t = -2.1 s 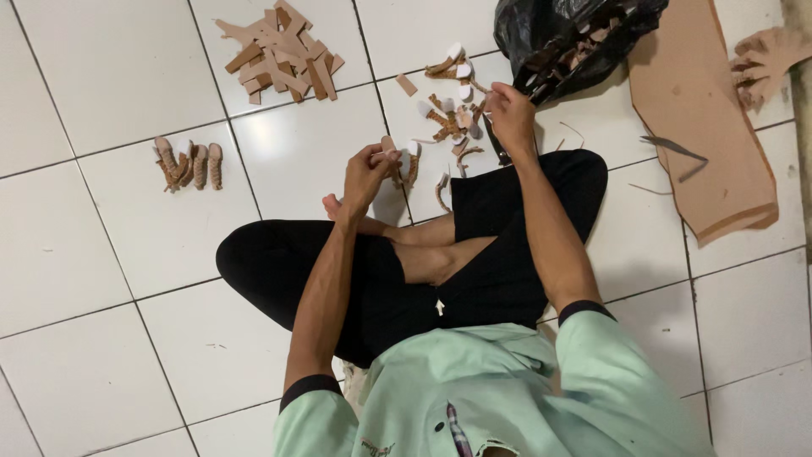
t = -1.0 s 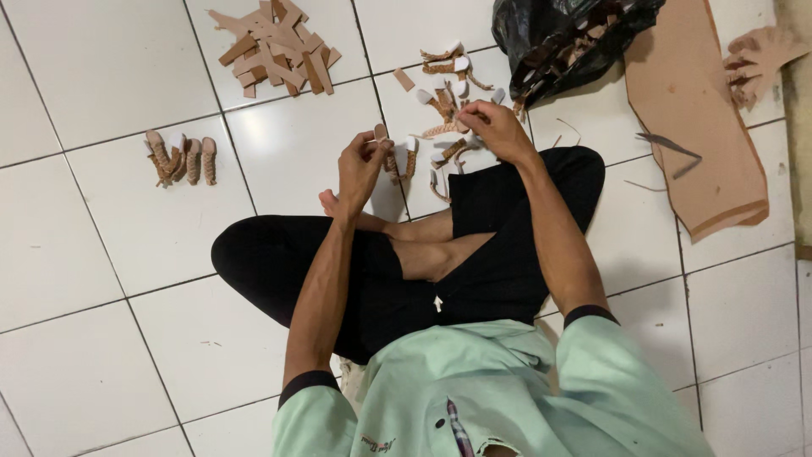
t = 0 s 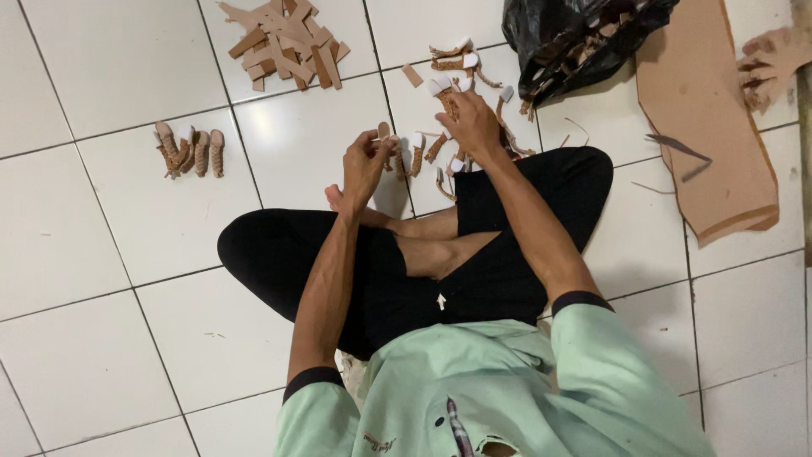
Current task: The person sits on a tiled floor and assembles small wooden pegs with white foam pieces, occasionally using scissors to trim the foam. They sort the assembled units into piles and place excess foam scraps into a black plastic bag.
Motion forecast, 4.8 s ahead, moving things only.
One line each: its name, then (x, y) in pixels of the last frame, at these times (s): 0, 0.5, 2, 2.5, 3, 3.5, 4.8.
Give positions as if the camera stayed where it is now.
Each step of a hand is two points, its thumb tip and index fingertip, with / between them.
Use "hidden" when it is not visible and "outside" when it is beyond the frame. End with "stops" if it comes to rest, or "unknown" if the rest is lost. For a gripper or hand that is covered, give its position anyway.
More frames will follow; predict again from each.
tan peg with white foam tip: (387, 141) (353, 128) hidden hidden hidden hidden hidden
tan peg with white foam tip: hidden hidden hidden (330, 151) (292, 169) (280, 180) (154, 205)
left hand: (393, 135)/(388, 127) (358, 123)/(359, 113) (166, 171)/(122, 162) (311, 160)/(334, 166) (293, 188)/(301, 168) (283, 185)/(290, 175) (156, 183)/(135, 173)
right hand: (437, 114)/(448, 93) (399, 105)/(391, 102) (377, 103)/(379, 76) (328, 155)/(327, 139) (344, 165)/(346, 147) (368, 116)/(384, 98) (378, 142)/(386, 130)

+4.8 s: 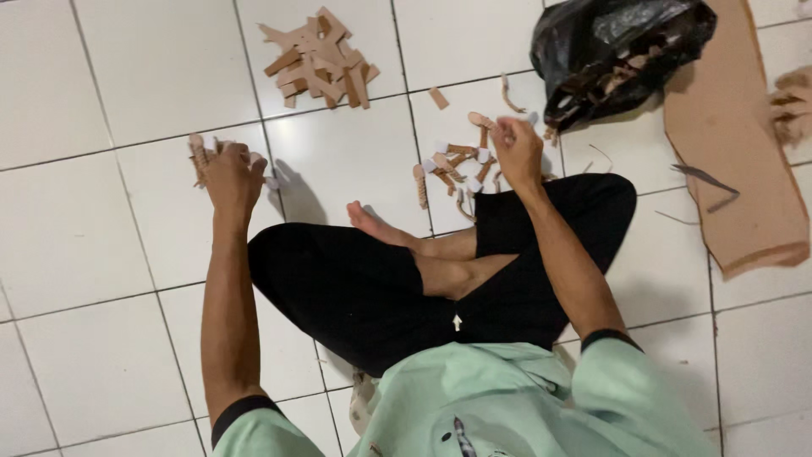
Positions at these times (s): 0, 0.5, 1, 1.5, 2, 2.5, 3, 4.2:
left hand: (270, 158)/(251, 146) (432, 173)/(427, 158) (402, 175)/(404, 167) (419, 185)/(409, 170) (422, 191)/(418, 182) (429, 188)/(427, 180) (418, 192)/(417, 182) (416, 188)/(410, 179)
right hand: (491, 127)/(499, 116) (462, 155)/(462, 145) (496, 145)/(504, 124) (492, 145)/(493, 132) (492, 188)/(491, 170) (473, 167)/(474, 174) (445, 176)/(450, 161) (431, 182)/(431, 177)

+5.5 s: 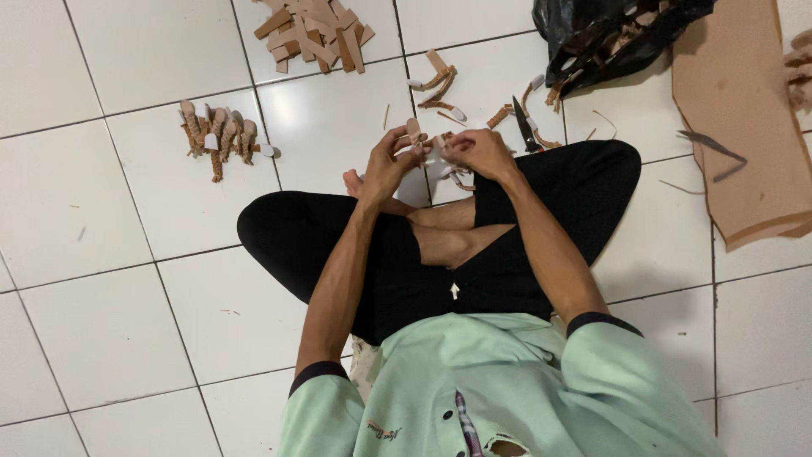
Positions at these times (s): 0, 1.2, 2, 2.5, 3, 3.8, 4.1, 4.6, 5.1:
black plastic bag: (615, 36) (615, 36) (615, 36) (615, 36) (615, 36) (615, 36) (615, 36) (615, 36) (626, 18)
tan peg with white foam tip: (529, 95) (529, 95) (529, 95) (529, 95) (513, 82) (502, 94) (425, 129) (274, 114) hidden
left hand: (421, 145)/(418, 122) (402, 135)/(393, 117) (377, 135)/(366, 120) (233, 134)/(220, 122) (389, 135)/(383, 123) (423, 142)/(420, 130) (429, 138)/(427, 125) (298, 110)/(280, 113) (245, 106)/(221, 95)
right hand: (445, 147)/(449, 138) (426, 84)/(430, 71) (380, 124)/(378, 135) (476, 136)/(479, 130) (509, 73)/(505, 75) (514, 84)/(515, 71) (435, 138)/(436, 127) (452, 140)/(454, 133) (547, 83)/(574, 79)

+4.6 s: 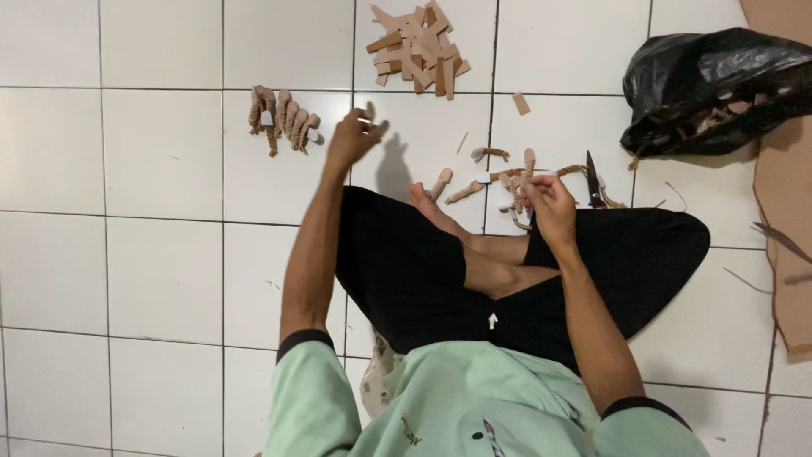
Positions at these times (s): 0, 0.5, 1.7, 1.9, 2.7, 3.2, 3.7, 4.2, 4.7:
black plastic bag: (717, 91) (722, 102) (731, 86) (708, 107) stops
tan peg with white foam tip: (369, 119) hidden (313, 138) stops
left hand: (391, 121)/(373, 120) (346, 107)/(330, 94) (473, 169)/(476, 169) (475, 172)/(477, 172) (484, 182)/(487, 170) (482, 174)/(484, 168) stops
right hand: (525, 179)/(527, 173) (629, 147)/(658, 150) (686, 117)/(703, 106) (605, 165)/(605, 165) (588, 169)/(598, 155) (562, 174)/(562, 152) (573, 174)/(574, 160) (540, 197)/(537, 183) (499, 183)/(520, 161)

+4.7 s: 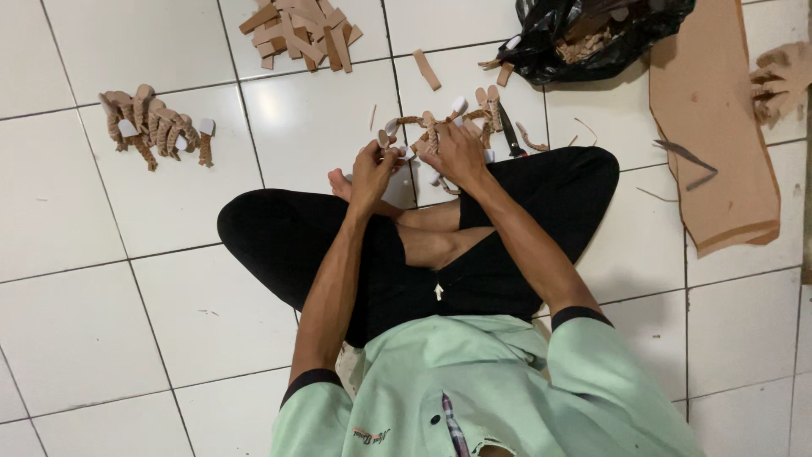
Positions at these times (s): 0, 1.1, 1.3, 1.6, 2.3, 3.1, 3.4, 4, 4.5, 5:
tan peg with white foam tip: (384, 143) (329, 135) (304, 134) (340, 127) (377, 137) stops
left hand: (397, 142)/(398, 133) (341, 123)/(345, 114) (317, 126)/(318, 115) (349, 124)/(350, 119) (383, 138)/(381, 133) (385, 138)/(381, 133) (389, 142)/(384, 134) (385, 141)/(382, 133) (384, 142)/(379, 138) (380, 148)/(377, 143)
right hand: (419, 151)/(435, 124) (397, 170)/(401, 148) (394, 164)/(396, 140) (416, 167)/(422, 148) (508, 131)/(511, 126) (469, 141)/(470, 131) (491, 122)/(496, 113) (486, 132)/(485, 123) (462, 97)/(474, 95) (504, 50)/(502, 52)

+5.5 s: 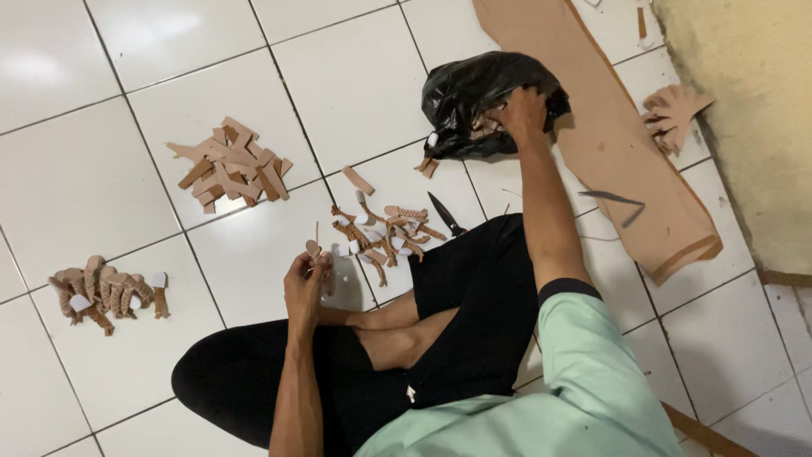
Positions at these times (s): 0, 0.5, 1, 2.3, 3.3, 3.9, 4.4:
black plastic bag: (495, 104) (476, 138) stops
tan peg with white foam tip: (315, 255) (315, 256) (309, 260) (151, 296) stops
bunch of tan pegs and foam strips: (492, 122) (493, 154) (397, 219) (397, 219) (397, 219) (399, 221) (399, 232)
left hand: (323, 257)/(320, 254) (323, 258)/(318, 251) (321, 262)/(315, 255) (165, 278)/(153, 281) (335, 209)/(329, 200) (395, 220)/(376, 208) (368, 272)/(360, 247)
right hand: (490, 111)/(515, 86) (490, 158)/(503, 142) (416, 220)/(416, 210) (365, 276)/(361, 268) (420, 185)/(427, 177) (435, 189)/(438, 180) (432, 213)/(436, 200)

